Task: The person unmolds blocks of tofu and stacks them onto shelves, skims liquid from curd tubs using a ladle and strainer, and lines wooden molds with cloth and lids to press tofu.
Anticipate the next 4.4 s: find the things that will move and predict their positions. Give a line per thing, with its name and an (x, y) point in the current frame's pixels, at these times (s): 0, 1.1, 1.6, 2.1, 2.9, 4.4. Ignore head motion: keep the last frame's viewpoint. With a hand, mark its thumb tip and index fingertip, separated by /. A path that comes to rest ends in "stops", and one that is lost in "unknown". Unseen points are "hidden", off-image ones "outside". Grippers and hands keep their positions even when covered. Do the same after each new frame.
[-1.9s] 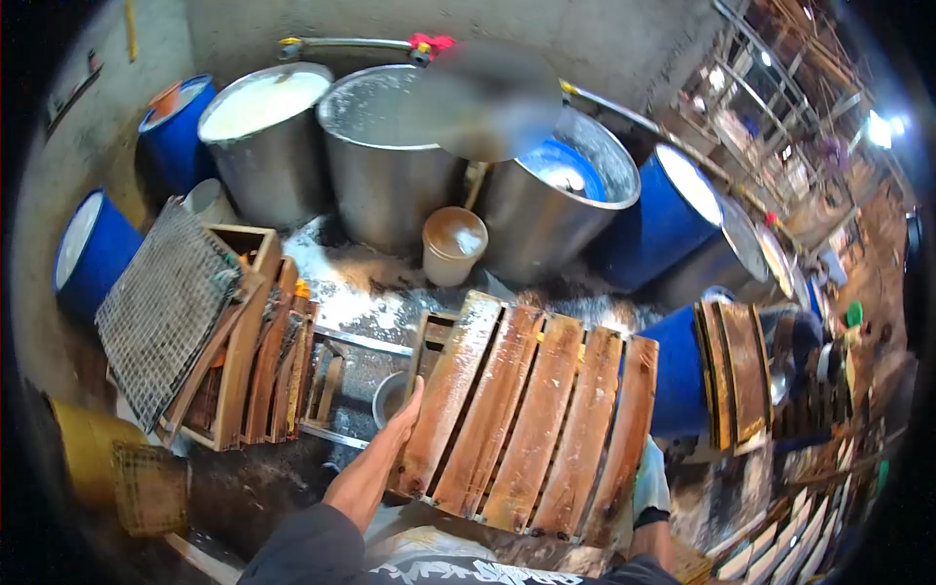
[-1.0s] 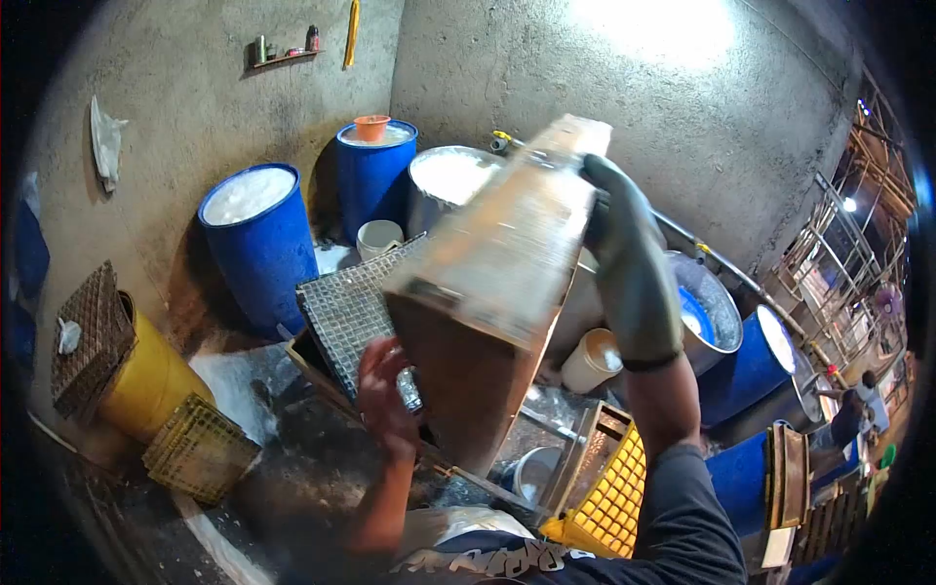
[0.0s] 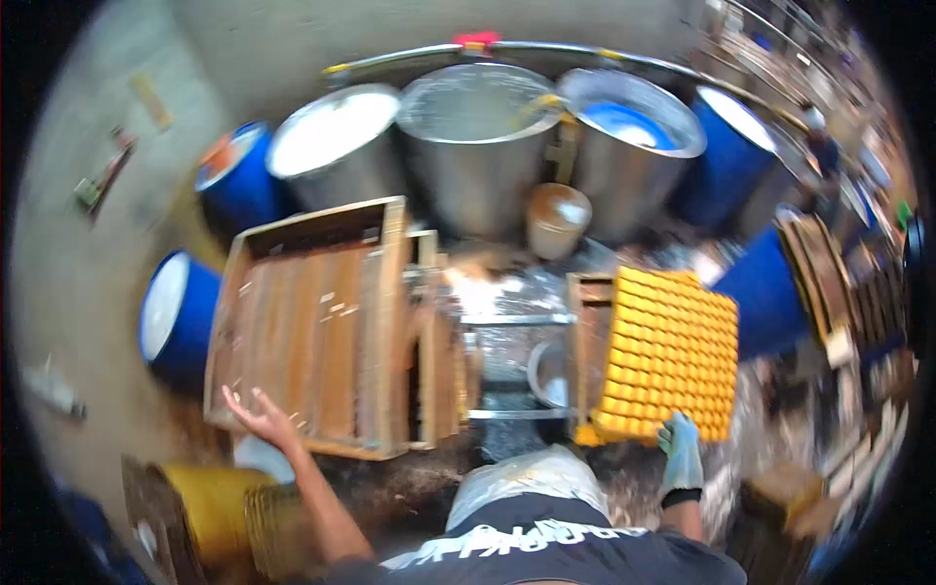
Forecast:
metal wire grid: (670, 355) (681, 353) (593, 330) (338, 342) (306, 339) hidden
yellow cloth: (667, 355) (667, 355) (667, 355) (667, 355) (667, 355) (650, 371)
left hand: (258, 394)/(231, 387) (623, 364)/(614, 369) (478, 357)/(470, 359) (245, 349)/(243, 358) (374, 284)/(369, 267) (727, 343)/(723, 336)
right hand: (676, 409)/(673, 414) (746, 367)/(739, 376) (714, 357)/(703, 357) (449, 317)/(446, 312) (617, 491)/(614, 493) (715, 429)/(704, 427)

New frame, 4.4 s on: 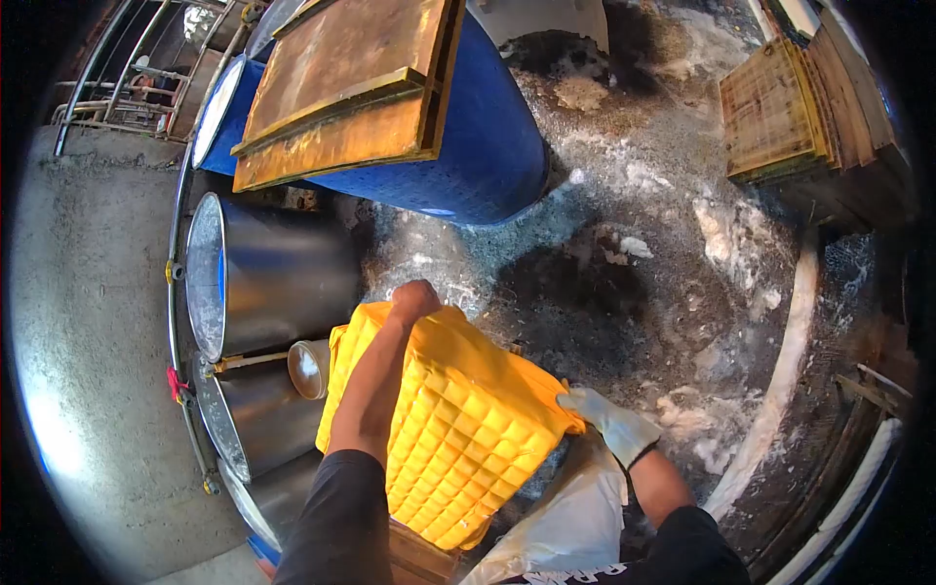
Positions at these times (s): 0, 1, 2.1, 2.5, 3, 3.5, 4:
yellow cloth: (446, 424) (378, 491) outside (338, 556) (315, 500) stops
grid-patterned tofu slab on a tray: hidden (499, 301) (499, 301) (499, 301) (405, 445) (406, 443) (417, 522)
left hand: (437, 302)/(428, 299) (250, 380)/(253, 371) (190, 583)/(184, 578) (267, 541)/(266, 533) (365, 504)/(388, 499) (360, 505)/(385, 492) (341, 525)/(371, 515)
right hand: (559, 398)/(552, 398) (458, 575)/(457, 555) outside outside/(368, 576) (416, 362)/(431, 347) (398, 359)/(414, 355) (448, 574)/(455, 534)

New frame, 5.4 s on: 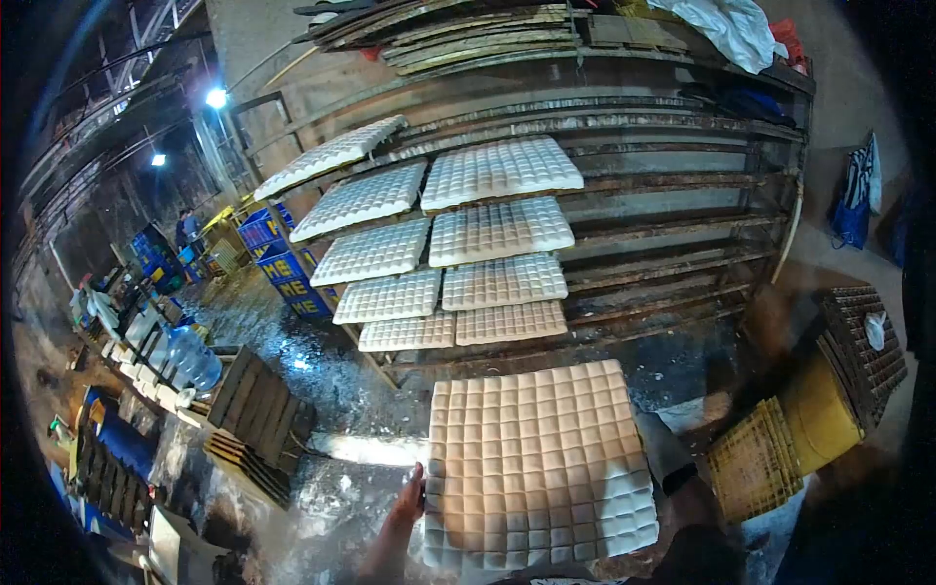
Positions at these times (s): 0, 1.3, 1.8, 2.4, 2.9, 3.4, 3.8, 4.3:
grid-patterned tofu slab on a tray: (537, 465) (479, 147) (486, 123) (479, 122) (479, 122) (479, 122) hidden hidden
left hand: (416, 465)/(445, 477) (358, 133)/(383, 147) (399, 112)/(417, 119) (371, 117)/(384, 119) (427, 463)/(419, 471) outside outside outside
right hand: (630, 419)/(611, 420) (578, 104)/(569, 113) (541, 72)/(535, 80) (579, 66)/(586, 70) (619, 294)/(626, 299) (400, 371)/(408, 363) (313, 511)/(317, 509) outside

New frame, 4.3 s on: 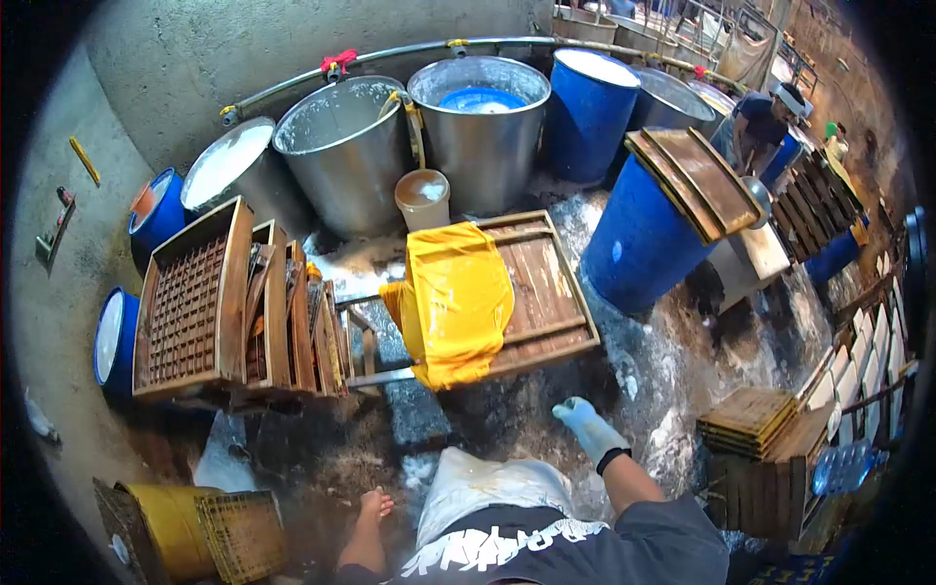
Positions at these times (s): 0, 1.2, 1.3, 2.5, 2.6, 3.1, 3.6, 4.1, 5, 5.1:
yellow cloth: (453, 303) (464, 277) (462, 280) (321, 301) (307, 286) (372, 237) (207, 214) (237, 240) stops
wooden press lid with battens: (515, 290) (518, 289) (517, 287) (494, 296) (494, 296) (494, 296) (494, 296) (497, 302) (314, 222) (280, 227)
left hand: (381, 485)/(385, 489) (467, 339)/(464, 329) (468, 347)/(464, 338) (275, 302)/(264, 294) (293, 322)/(267, 317) (332, 252)/(333, 246) (129, 176)/(120, 159) (402, 335)/(394, 341) (223, 287)/(231, 300) (192, 291)/(202, 301)
right hand: (553, 411)/(561, 412) (559, 318)/(559, 316) (560, 321)/(561, 319) (291, 284)/(286, 276) (273, 259)/(270, 251) (338, 140)/(344, 125) (420, 271)/(416, 257) (559, 337)/(562, 332) (365, 258)/(370, 247) (295, 257)/(303, 245)

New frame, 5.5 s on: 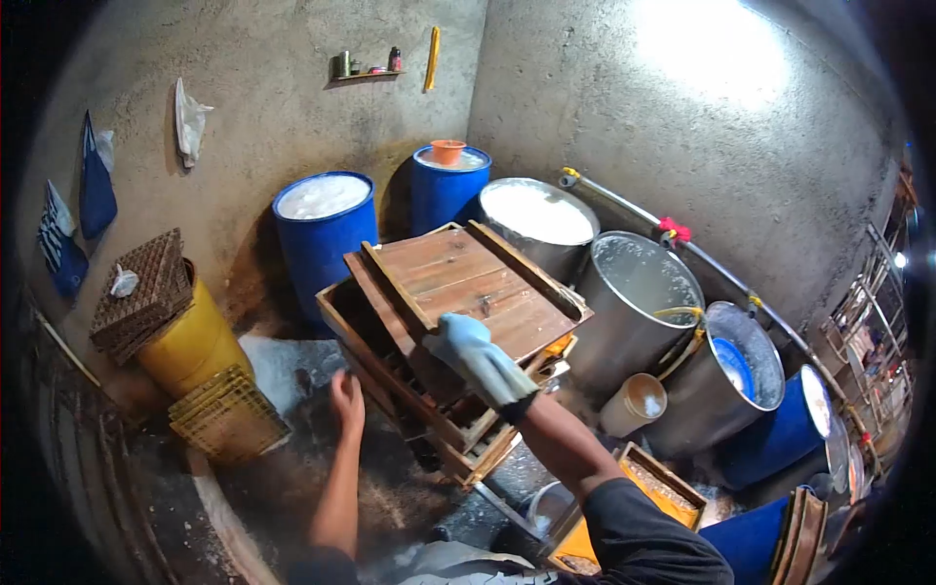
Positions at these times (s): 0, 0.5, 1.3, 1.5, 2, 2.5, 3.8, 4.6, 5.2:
square woven bamboo mat: hidden hidden (661, 526) (661, 526) (661, 526) (661, 526) (661, 526) (663, 473) (445, 293)
yellow cloth: (643, 505) (643, 505) (713, 502) (726, 495) (726, 494) (704, 509) (703, 521) stops
left hand: (352, 377)/(342, 368) (360, 519)/(359, 526) (605, 554)/(610, 542) (615, 540)/(618, 529) (582, 499)/(573, 500) (570, 552)/(567, 561) (575, 553)/(567, 558) (666, 463)/(663, 454) (357, 513)/(357, 515)
right hand: (427, 341)/(442, 335) (490, 398)/(498, 380) (633, 562)/(633, 560) (663, 549)/(664, 544) (691, 536)/(698, 532) outside outside (695, 525)/(682, 520) (512, 464)/(504, 453)

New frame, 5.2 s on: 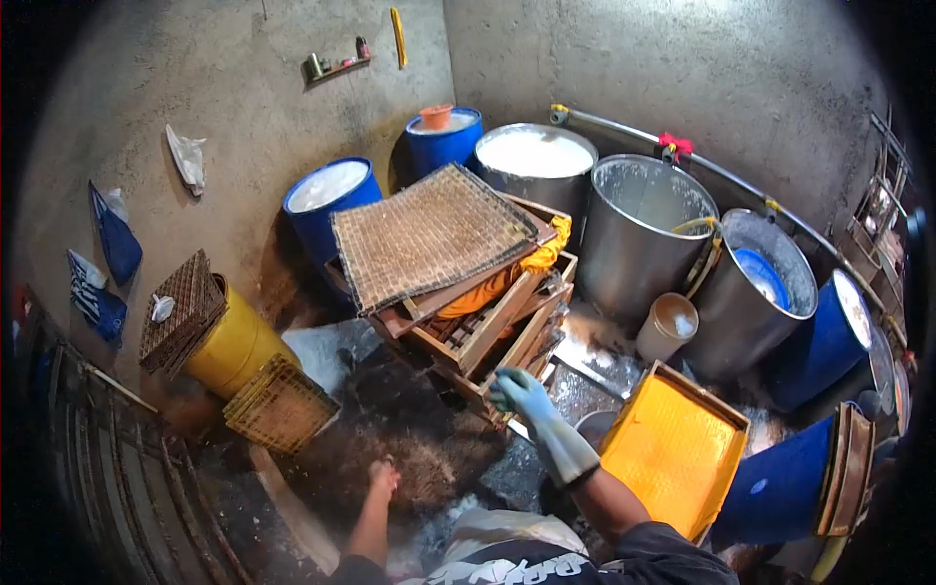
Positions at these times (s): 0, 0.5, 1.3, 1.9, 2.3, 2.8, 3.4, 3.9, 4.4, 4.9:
yellow cloth: (670, 453) (670, 453) (685, 454) (682, 451) (674, 454) (710, 421) (665, 458) (654, 464) (677, 460) (672, 461)
left hand: (387, 458)/(388, 460) (534, 465)/(533, 467) (635, 454)/(628, 452) (627, 458)/(624, 452) (632, 441)/(628, 444) (654, 362)/(649, 361) (633, 401)/(620, 411) (617, 435)/(598, 457) (556, 447)/(550, 450) (594, 465)/(586, 471)
right hand: (499, 377)/(495, 369) (675, 494)/(675, 498) (723, 506)/(723, 504) (673, 532)/(674, 529) (636, 468)/(628, 476) (777, 440)/(769, 437) (727, 478)/(729, 471) (707, 503)/(704, 502) (731, 503)/(723, 503) (717, 543)/(714, 544)

